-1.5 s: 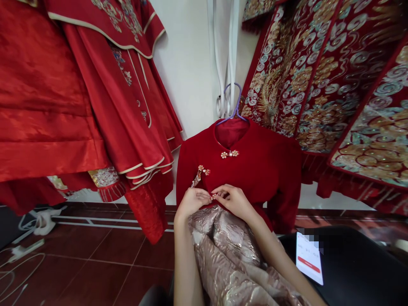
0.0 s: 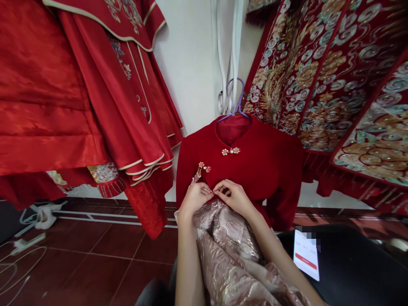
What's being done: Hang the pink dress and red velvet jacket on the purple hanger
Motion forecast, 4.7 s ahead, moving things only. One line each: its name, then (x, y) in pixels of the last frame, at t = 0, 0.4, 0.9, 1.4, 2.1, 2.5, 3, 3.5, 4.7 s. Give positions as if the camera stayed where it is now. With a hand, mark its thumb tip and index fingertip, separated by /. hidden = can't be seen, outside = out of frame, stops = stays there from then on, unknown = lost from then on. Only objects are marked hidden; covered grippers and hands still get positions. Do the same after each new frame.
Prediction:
red velvet jacket: (240, 167) (239, 167) (239, 168) (239, 167) (240, 167) (239, 167) (240, 167) (240, 167) (256, 171)
left hand: (214, 196)/(213, 194) (211, 195)/(213, 195) (196, 188)/(191, 184) (213, 197)/(213, 193) (216, 196)/(211, 194) (215, 191)/(210, 187) (205, 170)/(207, 168) (206, 169)/(207, 167) (238, 154)/(237, 155)
right hand: (217, 192)/(214, 192) (216, 192)/(213, 194) (236, 178)/(233, 177) (231, 181)/(228, 180) (218, 194)/(217, 192) (220, 196)/(219, 193) (227, 200)/(228, 197) (226, 200)/(227, 198) (261, 169)/(257, 168)

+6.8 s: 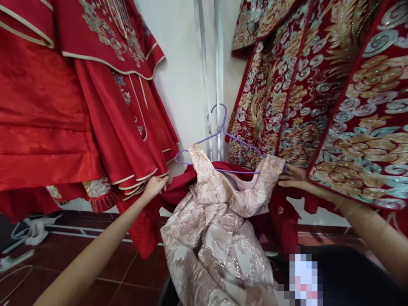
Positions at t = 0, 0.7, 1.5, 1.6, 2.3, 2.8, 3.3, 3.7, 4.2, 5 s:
red velvet jacket: (220, 169) (210, 172) stops
pink brocade dress: (217, 231) (218, 233) (217, 237) (217, 238) (220, 240) (221, 239) (216, 238) stops
left hand: (170, 178)/(166, 190) (189, 152)/(188, 157) (184, 172)/(188, 178) (188, 172)/(191, 175) (197, 158)/(198, 164) unknown

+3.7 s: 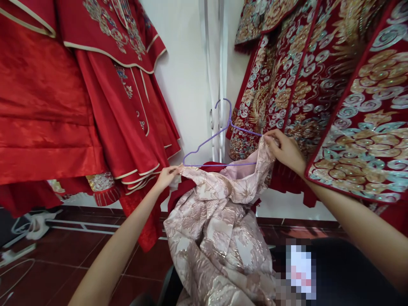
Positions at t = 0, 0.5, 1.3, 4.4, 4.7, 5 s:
red velvet jacket: (214, 167) (214, 167) (214, 167) (234, 152) stops
pink brocade dress: (218, 231) (219, 229) (219, 229) (218, 250) stops
left hand: (182, 169)/(183, 171) (179, 172)/(181, 172) (179, 169)/(180, 169) (176, 138)/(173, 135) (188, 161)/(183, 155) (197, 157)/(193, 156)

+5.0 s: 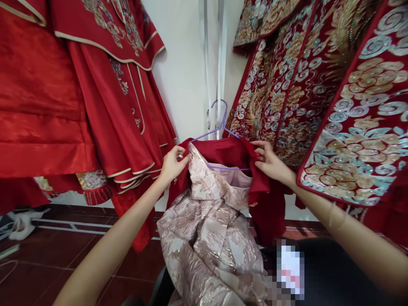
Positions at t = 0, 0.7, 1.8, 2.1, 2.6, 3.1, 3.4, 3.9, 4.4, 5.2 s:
red velvet jacket: (226, 153) (228, 179) (227, 179) (227, 179) (230, 169) (226, 168) (226, 171) stops
left hand: (192, 157)/(188, 156) (210, 166)/(211, 162) (216, 167)/(217, 167) (217, 166)/(217, 169) (211, 171)/(216, 171) (210, 179)/(219, 174) (204, 181)/(207, 179) (195, 185)/(188, 182) (195, 185)/(185, 178) (190, 181)/(189, 176)
right hand: (253, 166)/(251, 147) (224, 167)/(221, 163) (222, 166)/(221, 161) (222, 168)/(221, 160) (216, 187)/(224, 176) (226, 188)/(230, 180) (200, 196)/(202, 185) (197, 183)/(200, 178) (197, 182)/(198, 177) (194, 180)/(196, 179)

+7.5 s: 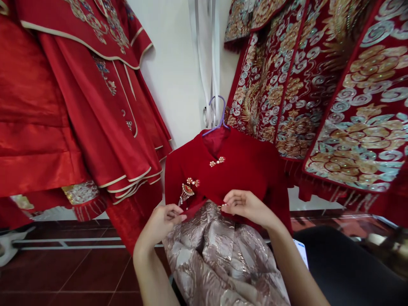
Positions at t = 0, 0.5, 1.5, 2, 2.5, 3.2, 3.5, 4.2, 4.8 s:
left hand: (189, 214)/(187, 216) (202, 213)/(197, 207) (210, 209)/(203, 202) (211, 208)/(204, 204) (208, 208)/(205, 206) (208, 209)/(202, 204) (185, 193)/(182, 194) (206, 209)/(203, 207) (208, 207)/(202, 207)
right hand: (223, 210)/(225, 205) (214, 216)/(215, 211) (210, 201)/(209, 200) (210, 202)/(208, 201) (211, 203)/(209, 202) (212, 202)/(210, 200) (243, 181)/(241, 178) (215, 204)/(211, 201) (212, 207)/(209, 202)

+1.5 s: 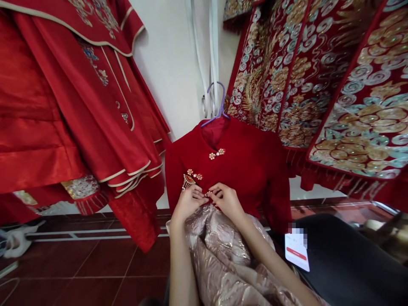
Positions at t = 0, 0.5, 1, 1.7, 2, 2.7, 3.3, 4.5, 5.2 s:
left hand: (210, 201)/(203, 194) (211, 200)/(204, 196) (208, 200)/(205, 198) (208, 201)/(202, 196) (184, 186)/(181, 187) (206, 201)/(203, 199) (208, 199)/(203, 199) (192, 176)/(194, 175) (194, 177)/(196, 176)
right hand: (210, 193)/(209, 192) (210, 194)/(208, 193) (211, 195)/(209, 194) (211, 194)/(210, 193) (243, 172)/(241, 169) (214, 196)/(211, 193) (212, 199)/(209, 194) (220, 202)/(221, 198) (219, 202)/(221, 199)

